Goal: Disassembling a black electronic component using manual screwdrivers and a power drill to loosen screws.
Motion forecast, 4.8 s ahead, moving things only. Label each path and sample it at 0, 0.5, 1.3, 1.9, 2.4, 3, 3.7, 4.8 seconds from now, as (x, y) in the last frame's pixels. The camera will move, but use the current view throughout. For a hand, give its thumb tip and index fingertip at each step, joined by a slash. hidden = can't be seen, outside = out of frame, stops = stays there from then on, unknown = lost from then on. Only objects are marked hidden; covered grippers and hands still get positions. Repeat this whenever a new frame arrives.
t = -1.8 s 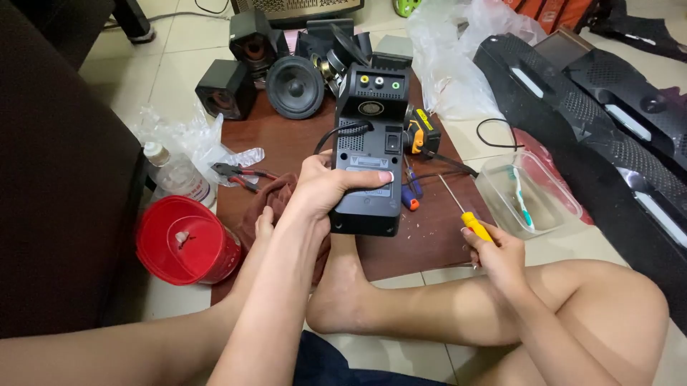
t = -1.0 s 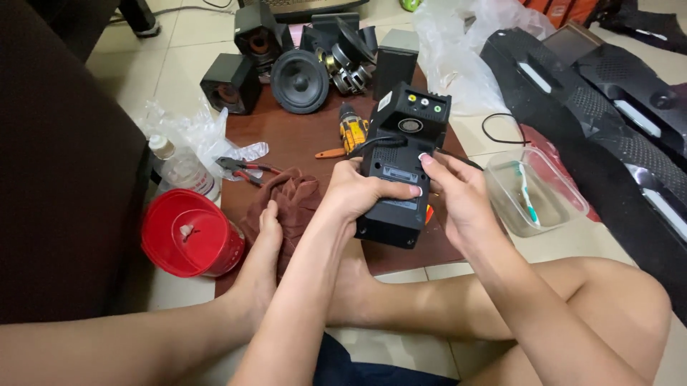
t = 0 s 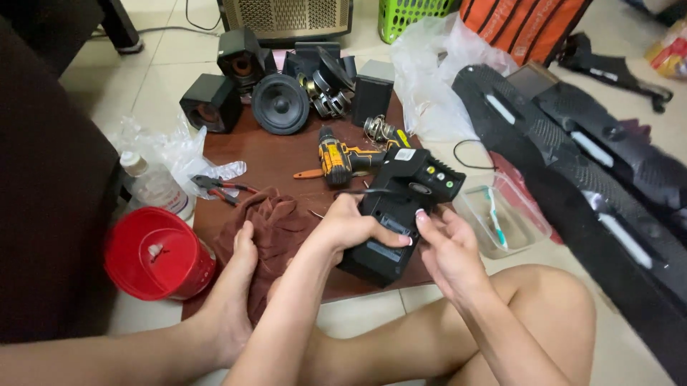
black electronic speaker control unit with cord: (403, 212) (398, 260) (395, 246) (388, 232) (257, 199) (278, 198) (315, 202) (316, 199)
flathead screwdriver with beige wrapped handle: (316, 213) (316, 213) (316, 213) (316, 213) (316, 213) (347, 232) (376, 165) (352, 163)
left hand: (409, 242)/(392, 217) (395, 263)/(372, 257) (377, 282)/(402, 216) (406, 273)/(378, 206) (282, 203)/(237, 188) (301, 199)/(258, 189) (326, 224)/(298, 187) (328, 216)/(305, 184)
right hand: (414, 211)/(416, 200) (408, 260)/(398, 264) (403, 249)/(396, 246) (403, 226)/(389, 231) (367, 241)/(366, 238) (362, 250)/(359, 222) (388, 146)/(393, 162) (364, 142)/(363, 157)

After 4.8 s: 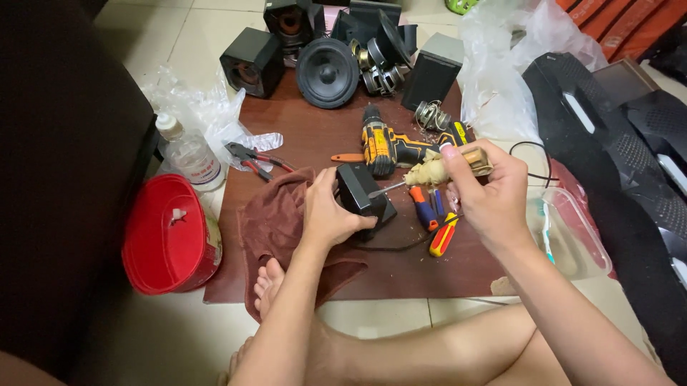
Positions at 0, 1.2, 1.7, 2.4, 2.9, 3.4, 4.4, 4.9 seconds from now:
black electronic speaker control unit with cord: (363, 196) (368, 189) (371, 187) (377, 183) (375, 187) (377, 186) stops
flathead screwdriver with beige wrapped handle: (432, 174) (423, 181) (424, 161) (437, 160) (441, 157) (434, 146) (454, 167) (442, 177)
left hand: (375, 220)/(352, 176) (387, 222)/(358, 172) (392, 219)/(361, 172) (398, 217)/(365, 166) (399, 221)/(362, 167) (396, 217)/(364, 169) (405, 207)/(373, 166) (399, 207)/(370, 167)
right hand: (449, 147)/(443, 165) (430, 165)/(430, 174) (428, 133)/(424, 145) (421, 142)/(426, 160) (430, 134)/(430, 142) (408, 132)/(419, 145) (442, 156)/(463, 177) (432, 193)/(420, 186)

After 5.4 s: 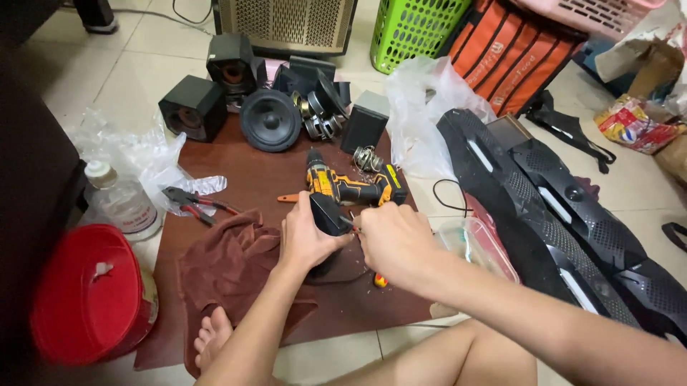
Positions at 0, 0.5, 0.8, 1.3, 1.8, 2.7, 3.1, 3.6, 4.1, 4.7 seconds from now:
flathead screwdriver with beige wrapped handle: (357, 224) (354, 219) (368, 219) (381, 201) (354, 204) (356, 231) (363, 216) (351, 208) (366, 199) (370, 197)
left hand: (348, 238)/(319, 204) (353, 238)/(319, 205) (351, 239)/(318, 205) (346, 246)/(316, 209) (373, 231)/(339, 192) (337, 244)/(310, 205) (341, 243)/(313, 202) (347, 246)/(314, 195) (352, 241)/(320, 192) (358, 241)/(325, 193)
right hand: (363, 240)/(374, 244) (370, 247)/(375, 252) (375, 231)/(367, 226) (377, 217)/(368, 219) (361, 216)/(365, 216) (351, 243)/(343, 244) (353, 220)/(347, 220) (354, 209)/(351, 215) (365, 207)/(359, 206) (368, 204)/(365, 203)

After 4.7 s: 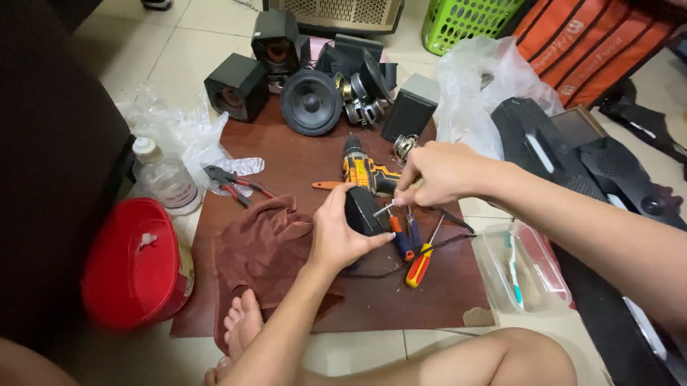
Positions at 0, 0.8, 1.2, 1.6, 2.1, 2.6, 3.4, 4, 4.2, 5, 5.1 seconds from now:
black electronic speaker control unit with cord: (365, 213) (353, 220) (355, 222) (349, 214) (347, 206) (350, 207) (350, 216) (344, 219) (347, 221) (375, 253) (362, 256)
flathead screwdriver with beige wrapped handle: (407, 194) (385, 208) (387, 216) (371, 217) (382, 202) (394, 201) (383, 208) (369, 198) (374, 201) (442, 290) (422, 297)
left hand: (390, 240)/(358, 185) (386, 242)/(353, 187) (390, 249)/(352, 186) (378, 224)/(353, 185) (388, 230)/(353, 183) (388, 229)/(355, 183) (384, 230)/(350, 188) (390, 242)/(337, 187) (391, 246)/(341, 188) (339, 260)/(347, 293) (348, 245)/(358, 282)
right hand: (404, 203)/(400, 200) (394, 206)/(400, 199) (397, 219)/(404, 230) (379, 223)/(389, 233) (386, 208)/(384, 201) (394, 208)/(384, 199) (384, 218)/(392, 211) (370, 212)/(384, 202) (373, 214)/(386, 204) (426, 293)/(427, 288) (406, 305)/(409, 294)

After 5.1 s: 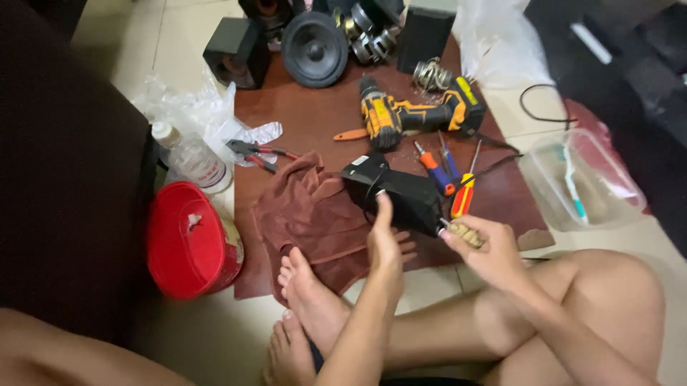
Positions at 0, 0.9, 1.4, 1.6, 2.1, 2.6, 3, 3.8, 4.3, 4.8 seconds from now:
black electronic speaker control unit with cord: (393, 193) (360, 169) (358, 167) (358, 169) (359, 164) (386, 178) (389, 208) (389, 208) (367, 206) (349, 196)
flathead screwdriver with beige wrapped handle: (464, 232) (426, 241) (426, 245) (426, 246) (426, 244) (442, 240) (434, 244) (431, 264) (423, 256) (391, 292)
left hand: (378, 188)/(394, 226) (413, 208)/(374, 211) (413, 211)/(372, 211) (410, 223)/(373, 212) (413, 211)/(376, 215) (375, 203)/(368, 222) (396, 231)/(403, 234) (429, 249)/(425, 243) (360, 228)/(377, 244) (377, 212)/(352, 221)
right hand: (447, 242)/(449, 231) (415, 233)/(423, 258) (412, 240)/(414, 258) (412, 241)/(412, 258) (411, 237)/(412, 257) (425, 229)/(423, 252) (419, 232)/(419, 253) (428, 265)/(421, 242) (433, 226)/(420, 224) (467, 249)/(467, 233)

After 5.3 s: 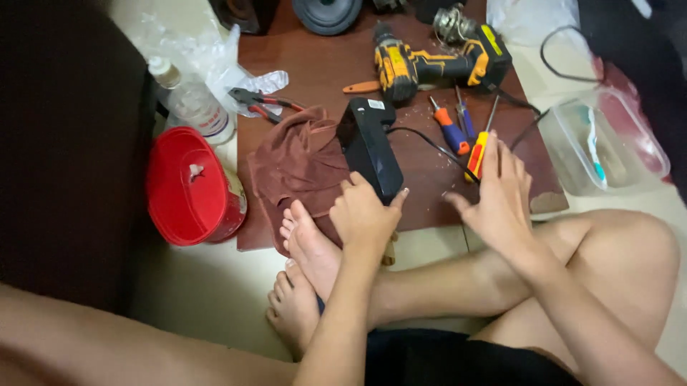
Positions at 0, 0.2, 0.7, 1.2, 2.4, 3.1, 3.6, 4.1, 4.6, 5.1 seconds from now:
black electronic speaker control unit with cord: (369, 148) (375, 148) (382, 149) (381, 150) (373, 129) stops
yellow and red screwdriver: (479, 150) (479, 150) (479, 150) (479, 150) (479, 150) (479, 150) (492, 143) (505, 140) (523, 132) (485, 149)
flathead screwdriver with beige wrapped handle: (389, 253) (389, 253) (395, 221) (392, 212) (379, 218) (357, 192) (357, 191) (359, 193) stops
left hand: (404, 197)/(356, 183) (356, 146)/(335, 166) (383, 103)/(356, 87) (380, 98)/(353, 89) (383, 201)/(380, 209) (374, 201)/(366, 205) (368, 200)/(364, 205) (370, 199)/(365, 204) stops
right hand: (448, 199)/(492, 132) (426, 226)/(427, 220) (383, 241)/(390, 227) (386, 203)/(378, 212) (374, 283)/(372, 226) (477, 96)/(485, 100) (483, 160)/(507, 154) (521, 151)/(517, 136) (559, 136)/(564, 137) (517, 151)/(501, 143)

